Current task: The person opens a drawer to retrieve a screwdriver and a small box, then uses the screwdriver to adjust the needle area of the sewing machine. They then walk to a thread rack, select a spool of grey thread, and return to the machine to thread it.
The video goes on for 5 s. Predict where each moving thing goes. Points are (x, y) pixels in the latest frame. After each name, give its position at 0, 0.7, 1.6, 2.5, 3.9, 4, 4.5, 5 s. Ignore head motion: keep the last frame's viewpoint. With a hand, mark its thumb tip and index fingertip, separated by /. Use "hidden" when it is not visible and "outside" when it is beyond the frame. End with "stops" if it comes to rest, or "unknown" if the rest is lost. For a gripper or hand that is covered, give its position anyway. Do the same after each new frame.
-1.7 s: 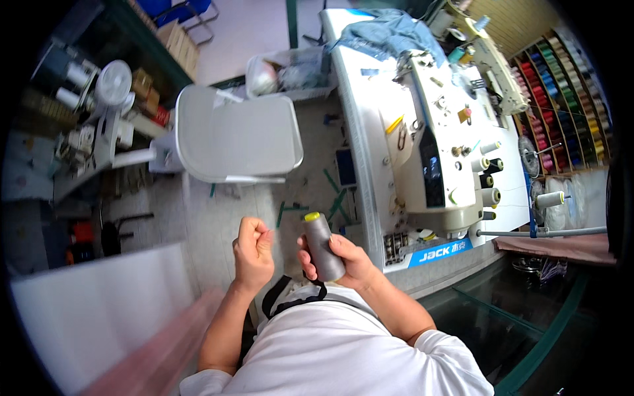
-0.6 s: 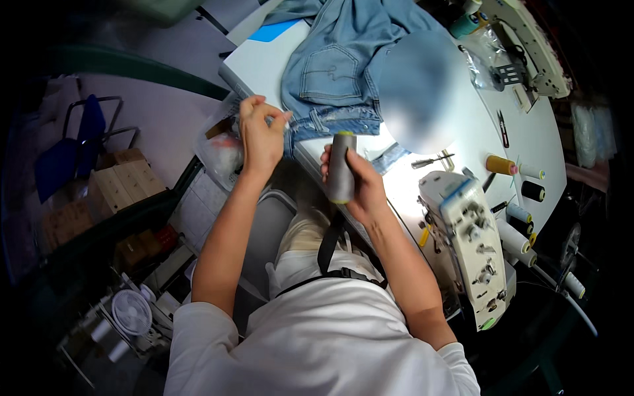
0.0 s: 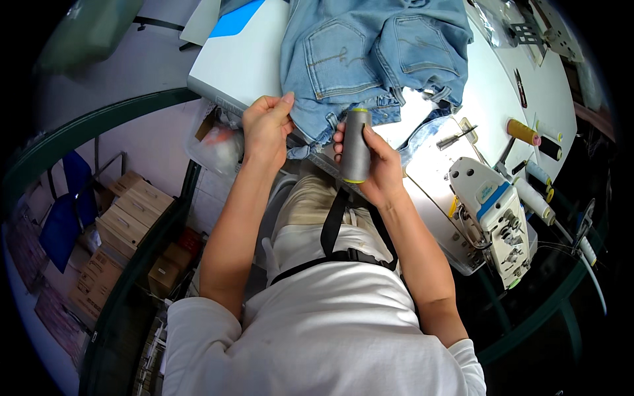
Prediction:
grey thread cone with yellow core: (356, 146) (527, 324) (602, 233) (593, 233) stops
left hand: (288, 95)/(287, 103) (533, 352)/(529, 343) (599, 242)/(598, 235) unknown
right hand: (368, 127)/(340, 127) (503, 321)/(532, 302) (593, 205)/(596, 202) unknown

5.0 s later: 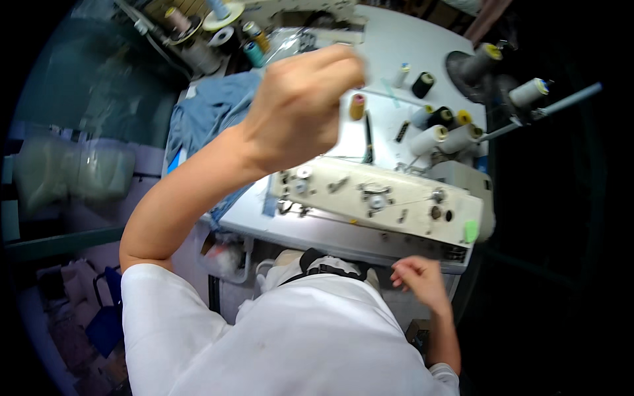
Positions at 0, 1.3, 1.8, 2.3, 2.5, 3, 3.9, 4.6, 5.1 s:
black screwdriver: hidden hidden hidden (279, 209) (326, 219) hidden hidden (319, 208) (261, 216)
thread snips with dark red handles: hidden (357, 210) (357, 210) (357, 210) (357, 210) (357, 210) (357, 210) (357, 210) (337, 211)
left hand: (333, 89)/(367, 83) (256, 195)/(258, 193) (297, 149)/(292, 145) (279, 210)/(278, 209) (313, 231)/(312, 229) (315, 169)/(308, 163) (318, 202)/(327, 195) (313, 217)/(321, 215) (305, 198)/(306, 197)
right hand: (401, 268)/(397, 268) (332, 213)/(333, 209) (346, 190)/(346, 187) (314, 217)/(315, 217) (323, 212)/(318, 214) (380, 157)/(389, 152) (436, 294)/(434, 299) (376, 283)/(371, 279) (375, 196)/(376, 189)

